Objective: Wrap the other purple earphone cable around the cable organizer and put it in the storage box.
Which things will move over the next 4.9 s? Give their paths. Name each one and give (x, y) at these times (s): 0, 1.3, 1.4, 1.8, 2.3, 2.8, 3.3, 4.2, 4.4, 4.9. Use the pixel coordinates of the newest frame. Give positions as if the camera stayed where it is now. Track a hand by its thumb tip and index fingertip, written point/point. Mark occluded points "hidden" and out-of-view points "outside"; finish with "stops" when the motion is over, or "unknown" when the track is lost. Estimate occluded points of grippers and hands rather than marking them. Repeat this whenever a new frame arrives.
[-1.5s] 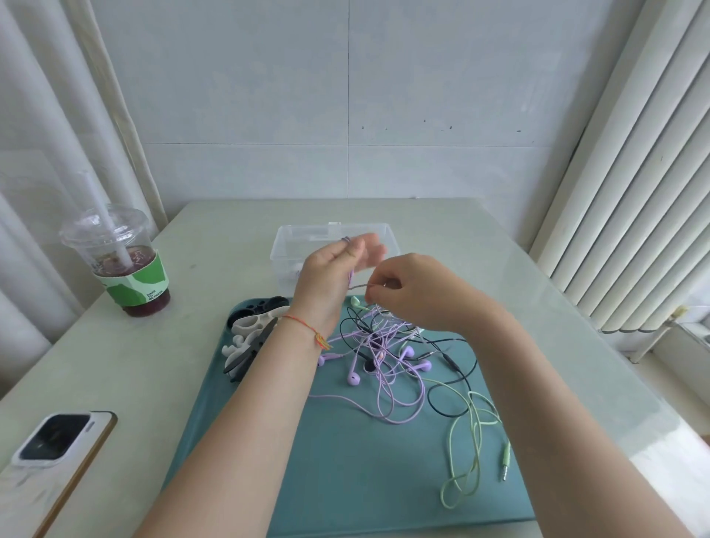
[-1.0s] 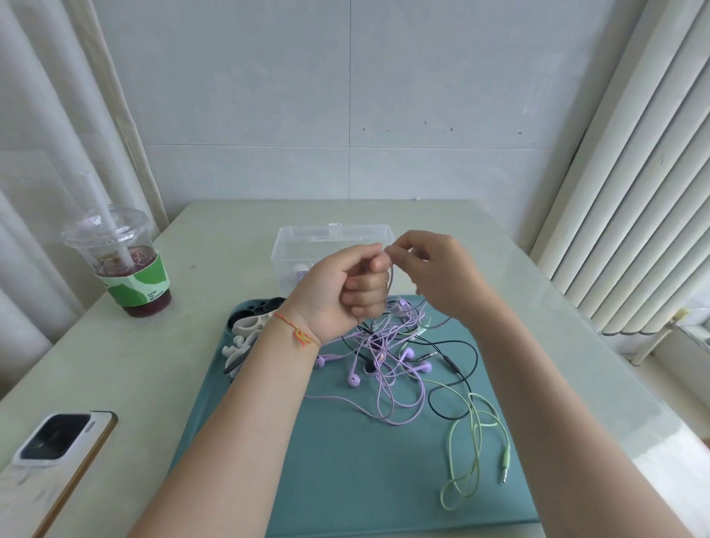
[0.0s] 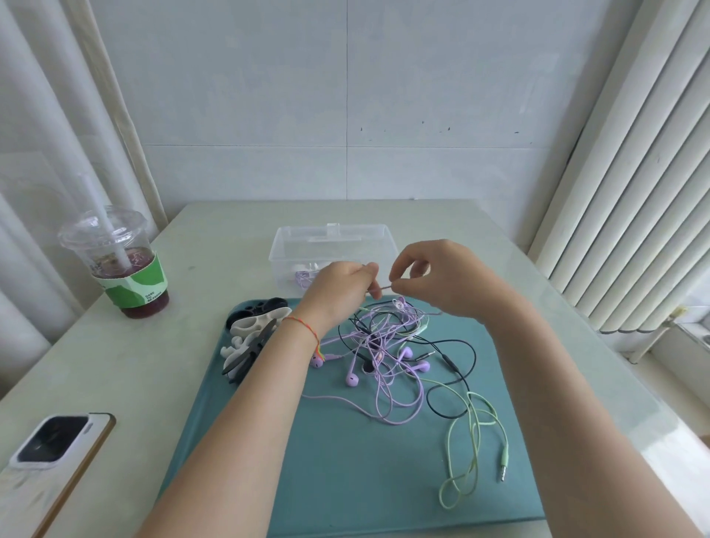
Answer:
purple earphones: (383, 287) (375, 274) (371, 267) (348, 252) (393, 274) (376, 255) (366, 244) (355, 259) (348, 249) (357, 263)
tangle of purple, black and green earphones: (389, 359) (389, 359) (389, 359) (389, 359) (389, 359) (389, 359) (389, 359) (399, 348) (399, 355) (398, 354)
left hand: (375, 261)/(380, 297) (375, 259)/(339, 277) (363, 242)/(334, 267) (331, 218)/(357, 216) (383, 260)/(384, 297) (357, 223)/(364, 237) (370, 246)/(378, 267) (379, 272)/(379, 272) (357, 243)/(363, 267) (340, 240)/(360, 255)
right hand: (394, 281)/(391, 278) (398, 261)/(400, 266) (397, 256)/(398, 269) (368, 285)/(370, 313) (404, 275)/(392, 276) (387, 262)/(385, 281) (390, 282)/(384, 284) (396, 234)/(398, 235) (376, 295)/(379, 283) (389, 297)/(383, 299)

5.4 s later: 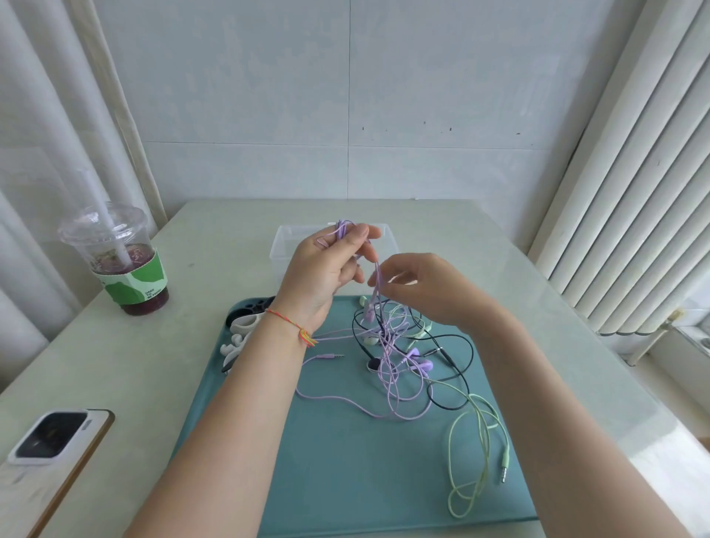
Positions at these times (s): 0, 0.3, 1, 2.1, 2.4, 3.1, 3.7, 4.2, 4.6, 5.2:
purple earphones: (344, 232) (322, 242) (358, 269) (344, 248) (328, 259) (319, 270) (342, 262) (374, 269) (362, 280) (365, 278)
tangle of purple, black and green earphones: (399, 353) (399, 352) (399, 353) (394, 353) (393, 350) (416, 349) (415, 364) stops
left hand: (361, 229)/(378, 235) (331, 233)/(343, 239) (382, 282)/(378, 286) (368, 259)/(367, 259) (329, 241)/(344, 254) (312, 267)/(328, 286) (356, 261)/(361, 285) (369, 238)/(358, 289) (366, 274)/(362, 292) (373, 271)/(369, 290)
right hand: (381, 283)/(372, 281) (396, 263)/(401, 268) (401, 248)/(398, 254) (363, 295)/(370, 295) (400, 286)/(394, 282) (404, 284)/(404, 299) (405, 273)/(399, 246) (440, 252)/(419, 245) (390, 275)/(374, 258) (389, 259)/(383, 263)

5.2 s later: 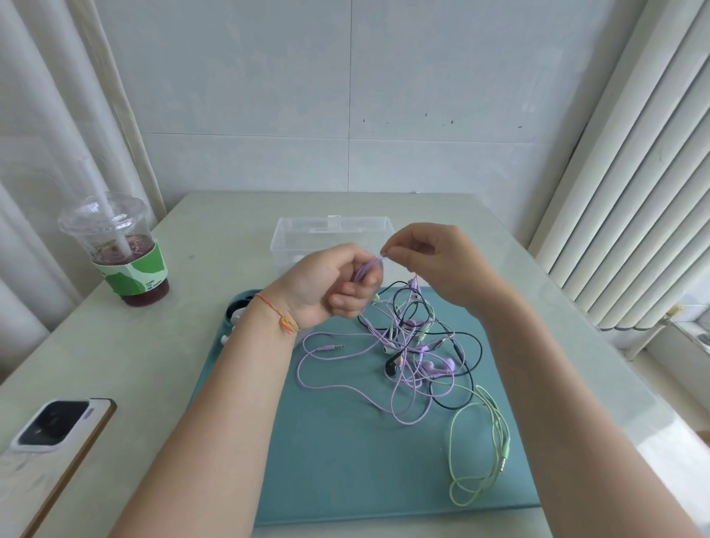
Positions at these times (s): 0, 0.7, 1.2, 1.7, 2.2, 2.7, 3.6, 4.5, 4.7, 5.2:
purple earphones: (366, 270) (367, 244) (364, 251) (347, 246) (378, 272) (370, 282) (347, 299) (344, 290) (345, 284) (354, 254)
gray cable organizer: hidden hidden hidden hidden (250, 339) (250, 339) hidden (271, 358) (273, 352) (292, 277)
left hand: (374, 262)/(370, 281) (357, 208)/(380, 213) (351, 217)/(372, 221) (341, 213)/(361, 220) (383, 232)/(382, 280) (358, 226)/(376, 288) (353, 214)/(360, 260) (301, 331)/(283, 325) (302, 325)/(283, 319) (335, 253)/(325, 261)
right hand: (390, 250)/(384, 255) (407, 232)/(399, 232) (416, 248)/(397, 254) (376, 265)/(364, 270) (370, 273)/(382, 262) (364, 290)/(363, 282) (353, 272)/(345, 269) (351, 272)/(343, 270) (352, 267)/(346, 265) (362, 236)/(355, 236)

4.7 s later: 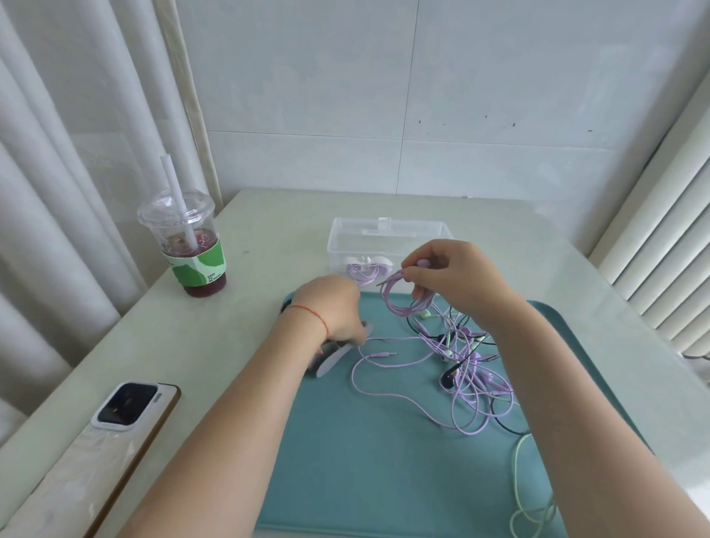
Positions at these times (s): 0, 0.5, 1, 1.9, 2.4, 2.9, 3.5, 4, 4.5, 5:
purple earphones: (406, 292) (421, 261) (417, 266) (408, 281) (404, 281) (394, 287) (395, 275) (402, 262) (395, 256) (395, 252)
gray cable organizer: (334, 356) (362, 282) (363, 275) (399, 275) (403, 257) (384, 279) (385, 267) (401, 260) (385, 253) (385, 248)
left hand: (357, 329)/(340, 322) (401, 259)/(388, 266) (377, 240)/(389, 255) (401, 252)/(406, 276) (413, 232)/(398, 264) (387, 234)/(397, 252) (362, 233)/(385, 258) (367, 216)/(388, 234) (346, 218)/(379, 237) (348, 222)/(382, 241)
right hand: (414, 275)/(408, 272) (431, 243)/(423, 244) (424, 248)/(419, 246) (412, 258)/(410, 255) (409, 259)/(404, 265) (392, 268)/(397, 267) (407, 274)/(403, 262) (411, 273)/(405, 277) (412, 268)/(409, 272) (416, 255)/(409, 263)

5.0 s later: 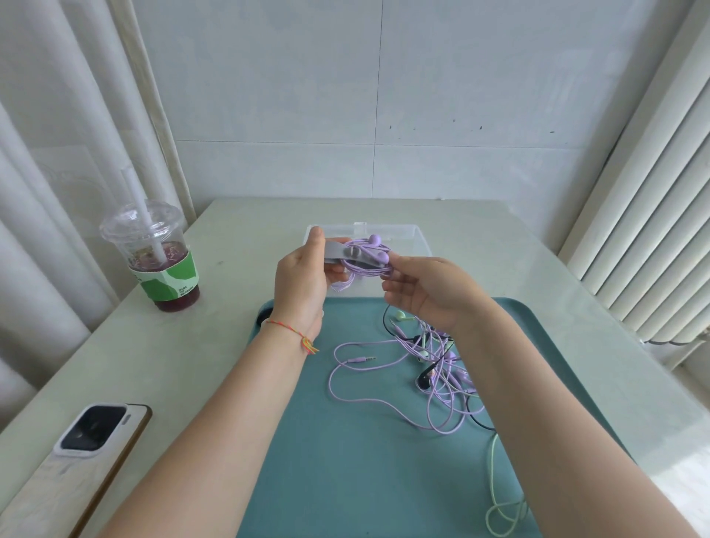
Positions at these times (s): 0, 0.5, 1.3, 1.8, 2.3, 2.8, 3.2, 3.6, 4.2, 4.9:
purple earphones: (365, 256) (361, 255) (345, 263) (359, 279) (358, 287) (354, 287) (353, 278) (350, 270) (353, 254) (360, 281)
gray cable organizer: (353, 253) (349, 252) (348, 251) (366, 266) (365, 276) (366, 278) (362, 265) (356, 256) (358, 236) (363, 263)
left hand: (317, 229)/(352, 246) (313, 229)/(350, 245) (312, 222)/(339, 245) (336, 225)/(364, 250) (343, 231)/(365, 263) (341, 233)/(362, 264) (328, 229)/(353, 249) (319, 226)/(347, 243) (325, 224)/(342, 232) (341, 245)/(350, 257)
right hand: (386, 258)/(380, 266) (383, 258)/(378, 258) (353, 285)/(377, 280) (387, 260)/(384, 263) (394, 279)/(384, 283) (396, 281)/(388, 275) (389, 258)/(393, 265) (387, 259)/(383, 272) (391, 233)/(389, 246) (382, 254)/(385, 244)

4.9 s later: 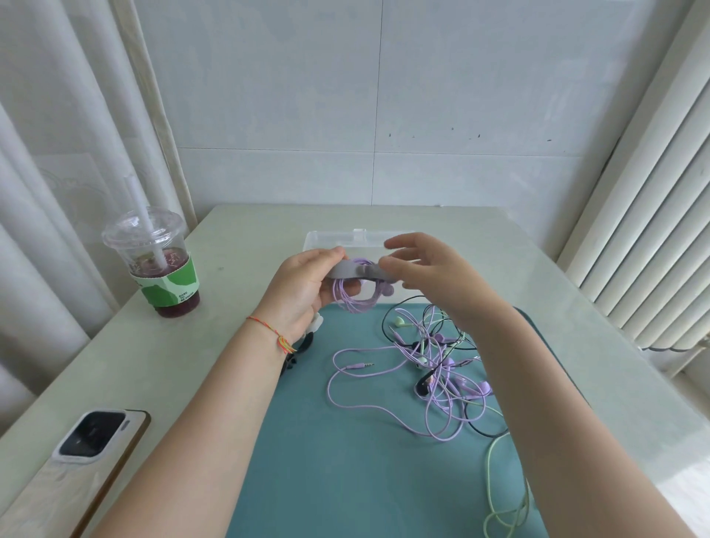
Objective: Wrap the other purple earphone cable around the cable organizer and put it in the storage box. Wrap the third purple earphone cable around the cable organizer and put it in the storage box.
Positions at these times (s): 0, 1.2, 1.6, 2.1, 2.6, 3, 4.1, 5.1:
purple earphones: (358, 287) (339, 250) (334, 266) stops
gray cable organizer: (362, 270) (338, 241) (335, 258) stops
tangle of purple, black and green earphones: (442, 374) (442, 374) (442, 374) (442, 374) (444, 363) (441, 342) (433, 333) (408, 327)
left hand: (341, 252)/(350, 264) (307, 244)/(308, 239) (310, 246)/(309, 240) (371, 283)/(374, 293) (394, 289)/(390, 301) (396, 270)/(411, 245) (443, 281)/(434, 276) (414, 290)/(413, 287)
right hand: (381, 261)/(384, 251) (359, 240)/(362, 251) (359, 241)/(376, 248) (407, 322)/(430, 328) (461, 323)/(446, 325) (455, 265)/(447, 250) (438, 247)/(431, 266) (511, 221)/(497, 233)

